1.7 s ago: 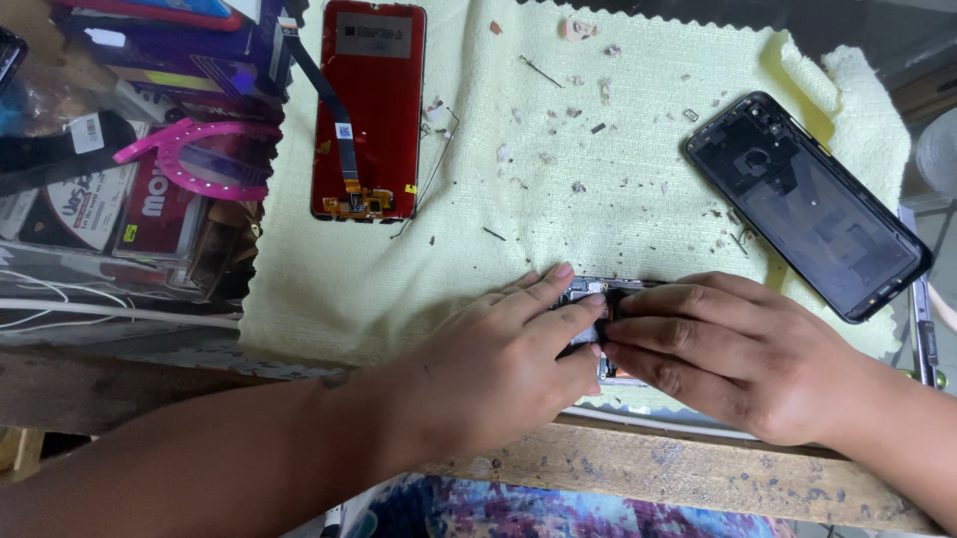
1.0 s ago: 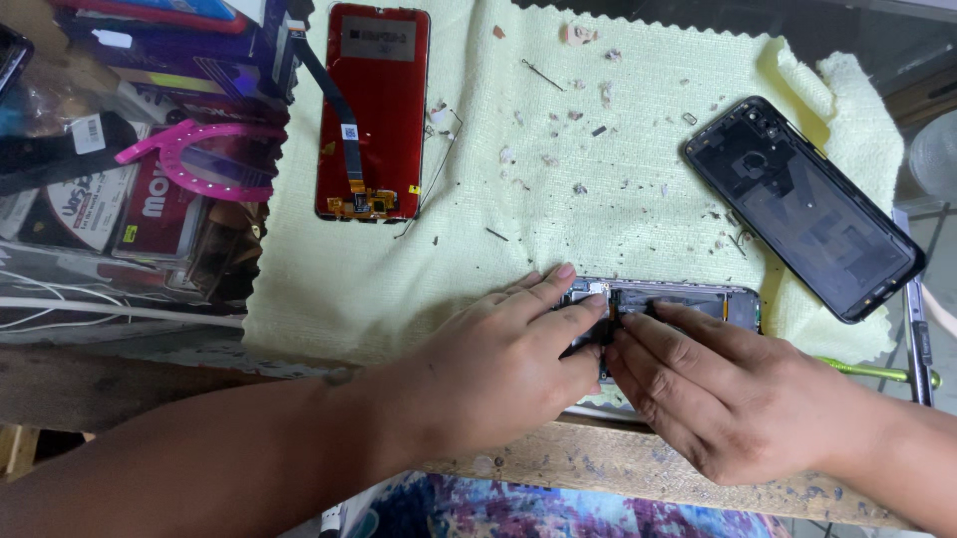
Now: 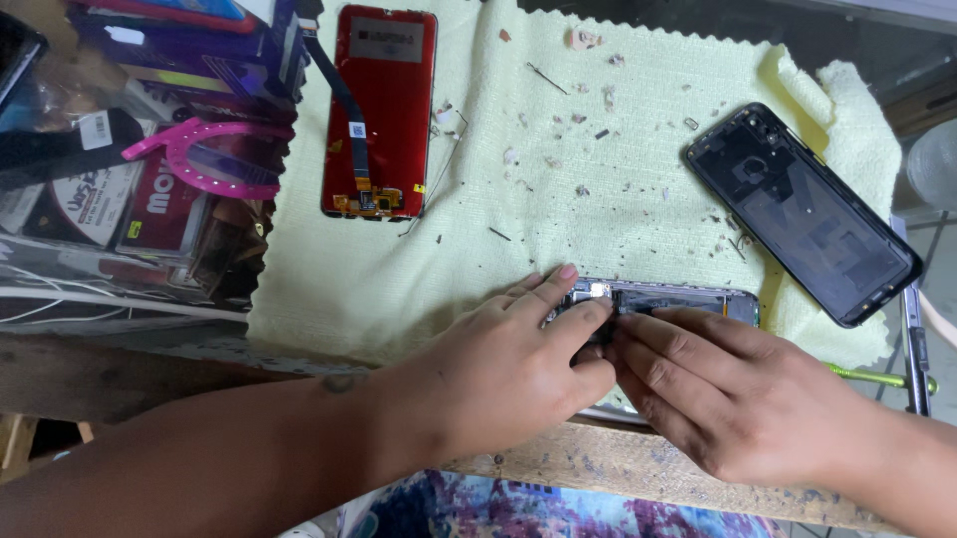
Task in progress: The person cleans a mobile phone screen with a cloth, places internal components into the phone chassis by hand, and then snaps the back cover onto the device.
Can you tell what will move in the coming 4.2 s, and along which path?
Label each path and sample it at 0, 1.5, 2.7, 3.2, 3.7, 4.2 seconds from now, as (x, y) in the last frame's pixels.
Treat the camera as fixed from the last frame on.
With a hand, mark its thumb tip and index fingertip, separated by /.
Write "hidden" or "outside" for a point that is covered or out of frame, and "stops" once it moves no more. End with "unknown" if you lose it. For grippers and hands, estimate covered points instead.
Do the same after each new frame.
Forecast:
phone chassis with internal components: (643, 323) (630, 339) (626, 337) (628, 336) (627, 337) (635, 340)
left hand: (576, 380)/(575, 357) (580, 376)/(590, 337) (581, 373)/(587, 342) (582, 382)/(600, 346) (586, 382)/(593, 350) (591, 379)/(586, 350)
right hand: (657, 390)/(627, 349) (659, 343)/(630, 307) (669, 367)/(620, 313) (655, 365)/(622, 310) (671, 367)/(624, 312) (663, 371)/(631, 304)

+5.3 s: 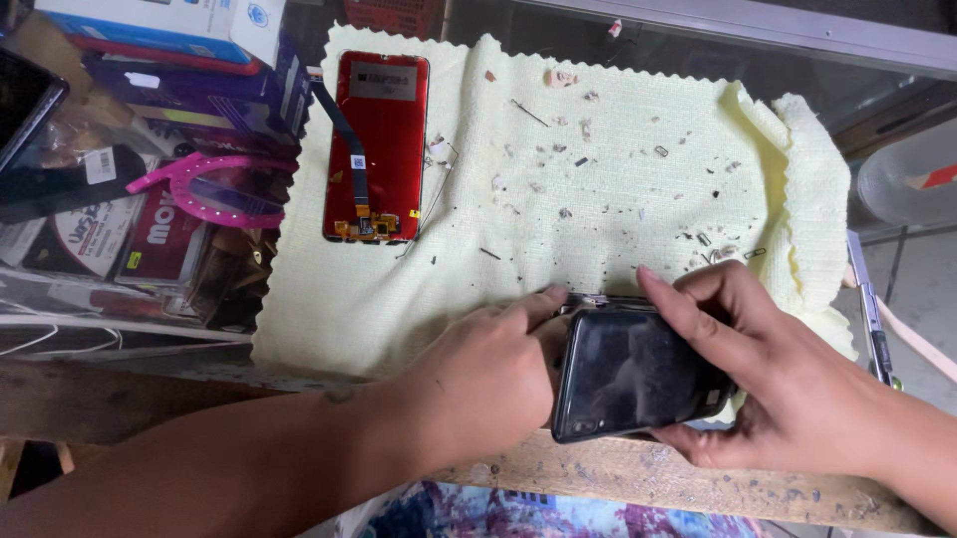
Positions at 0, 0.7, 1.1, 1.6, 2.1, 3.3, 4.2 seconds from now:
black phone back cover: (646, 372) (626, 350) (623, 348) (623, 354) (622, 365) (681, 318) (718, 275)
phone chassis with internal components: (595, 303) hidden hidden hidden (622, 319) hidden hidden
left hand: (537, 378)/(558, 357) (525, 364)/(524, 330) (531, 331)/(510, 322) (573, 364)/(540, 308) (576, 379)/(574, 318) (630, 262)/(614, 257) (586, 388)/(583, 345)
right hand: (671, 447)/(645, 287) (659, 421)/(624, 290) (662, 417)/(617, 292) (660, 423)/(666, 301) (660, 431)/(670, 317) (731, 296)/(720, 262) (760, 241)/(722, 238)

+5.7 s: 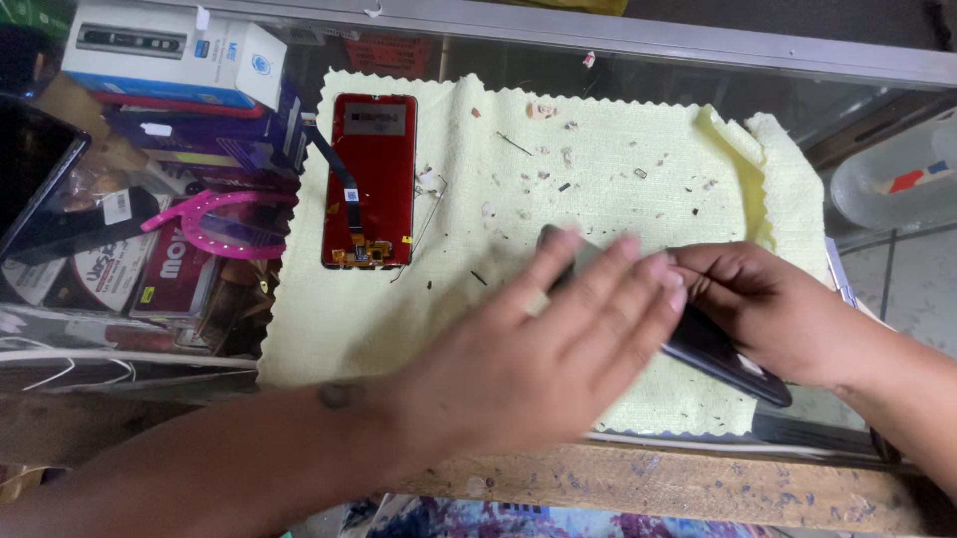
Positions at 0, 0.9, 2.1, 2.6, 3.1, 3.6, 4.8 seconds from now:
black phone back cover: (680, 332) (685, 348) (669, 337) (656, 321) (678, 352) (676, 360) (655, 278)
phone chassis with internal components: (665, 320) (662, 326) (666, 336) (653, 321) (667, 325) (684, 330) (643, 307)
left hand: (628, 335)/(667, 291) (629, 345)/(656, 308) (608, 346)/(637, 307) (619, 340)/(631, 294) (654, 378)/(673, 296) (615, 335)/(643, 313) (587, 337)/(590, 299)
right hand: (670, 284)/(631, 285) (767, 375)/(710, 301) (716, 340)/(694, 300) (713, 340)/(714, 298) (717, 352)/(704, 309) (729, 348)/(745, 292) (670, 326)/(655, 308)

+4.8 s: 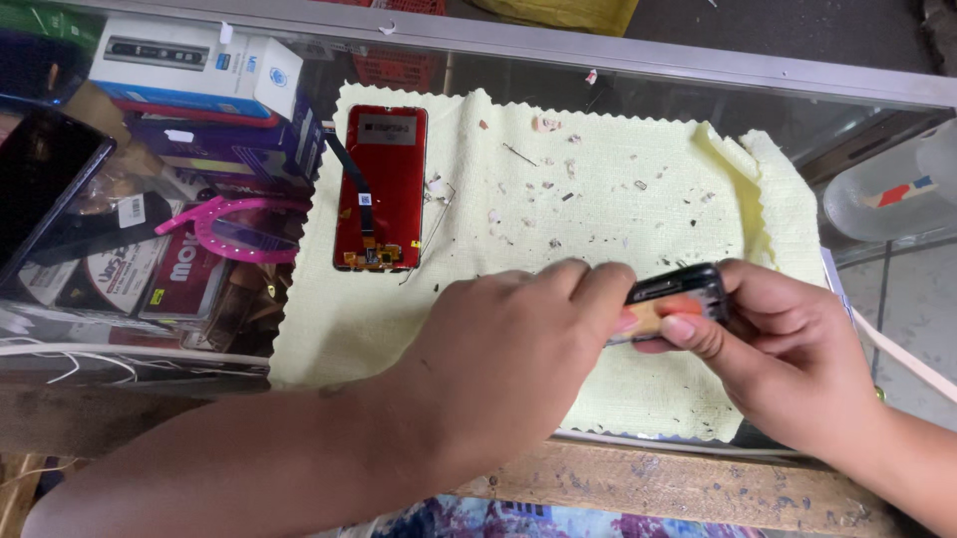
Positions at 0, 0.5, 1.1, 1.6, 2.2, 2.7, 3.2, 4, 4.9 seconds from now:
black phone back cover: (658, 285) (643, 326) (651, 336) (651, 339) (620, 249) (657, 332) (657, 314) (676, 369) (636, 326)
phone chassis with internal components: (646, 312) (634, 348) (640, 360) (635, 367) (592, 296) (620, 386) (636, 363) hidden hidden
left hand: (594, 338)/(598, 302) (584, 351)/(597, 327) (608, 361)/(612, 331) (618, 362)/(605, 335) (580, 232)/(557, 229) (650, 323)/(640, 293) (657, 344)/(641, 312) (445, 370)/(476, 314) (589, 305)/(581, 302)
right hand: (671, 333)/(657, 315) (681, 357)/(684, 337) (684, 356)/(699, 354) (664, 361)/(646, 326) (704, 305)/(679, 288) (671, 362)/(666, 356) (694, 366)/(704, 354) (721, 405)/(716, 392) (642, 324)/(675, 308)

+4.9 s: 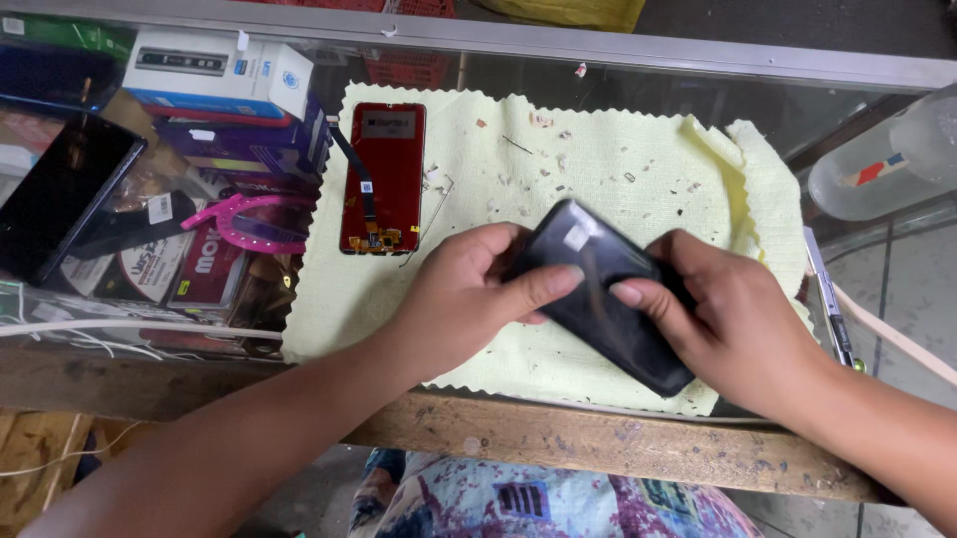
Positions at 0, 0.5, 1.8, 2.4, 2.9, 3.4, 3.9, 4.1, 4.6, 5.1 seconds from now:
black phone back cover: (613, 299) (602, 319) (565, 353) (568, 338) (567, 325) (554, 321) (548, 323) (553, 325) (566, 332) (572, 341)
green screwdriver: (857, 365) (857, 365) (857, 365) (857, 365) (857, 365) (857, 365) (775, 357) (747, 355) (688, 350) hidden
slim metal utility knife: (830, 302) (830, 302) (830, 302) (830, 302) (830, 302) (900, 289) (935, 305) (935, 305) (935, 305) hidden
left hand: (565, 277)/(561, 277) (560, 295)/(556, 292) (550, 420)/(556, 282) (555, 409)/(564, 267) (559, 395)/(557, 254) (546, 386)/(556, 261) (539, 390)/(541, 273) (542, 391)/(543, 274) (549, 393)/(565, 276) (546, 402)/(572, 279)
right hand: (619, 297)/(654, 283) (607, 319)/(643, 318) (629, 299)/(622, 267) (671, 501)/(651, 489) (739, 458)/(718, 420) (823, 389)/(802, 349) (908, 420)/(858, 399) (912, 401)/(870, 365) (698, 395)/(672, 324) (600, 357)/(582, 284)

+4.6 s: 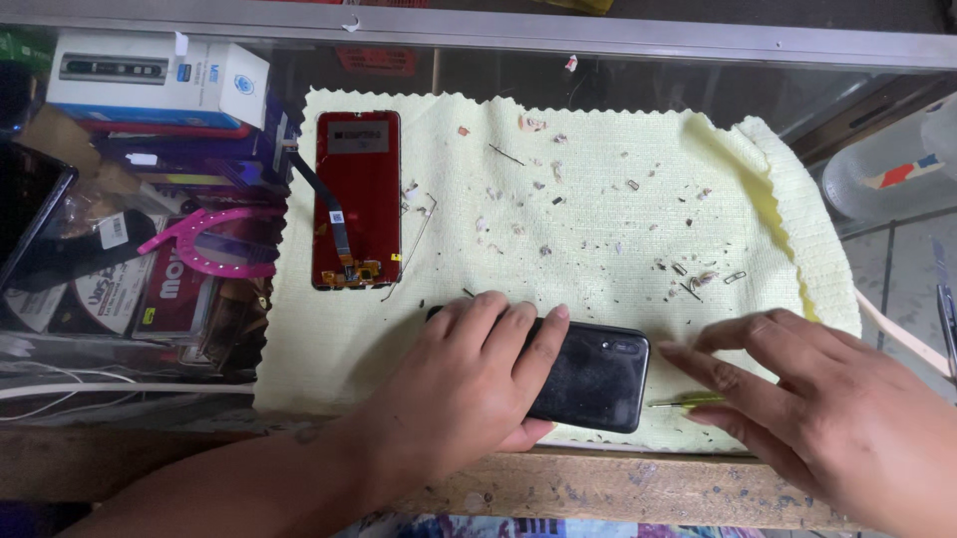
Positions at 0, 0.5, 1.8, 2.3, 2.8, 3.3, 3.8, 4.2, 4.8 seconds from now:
black phone back cover: (561, 372) (568, 381) (546, 378) (543, 381) (547, 381) (548, 380) (549, 386) (570, 388) (582, 403)
green screwdriver: (697, 400) hidden hidden hidden (675, 401) stops
left hand: (546, 437)/(556, 312) (544, 446)/(565, 315) (511, 316)/(513, 274) (469, 300)/(474, 296) (447, 368)/(408, 334) (447, 357)/(426, 357) (480, 338)/(456, 326) (572, 408)/(562, 313) (582, 374)/(546, 362)
right hand: (706, 430)/(674, 354) (599, 399)/(575, 316) (608, 408)/(581, 333) (612, 419)/(585, 342) (616, 425)/(593, 344) (616, 423)/(597, 344) (614, 430)/(593, 349) (614, 427)/(606, 310) (616, 405)/(593, 360)

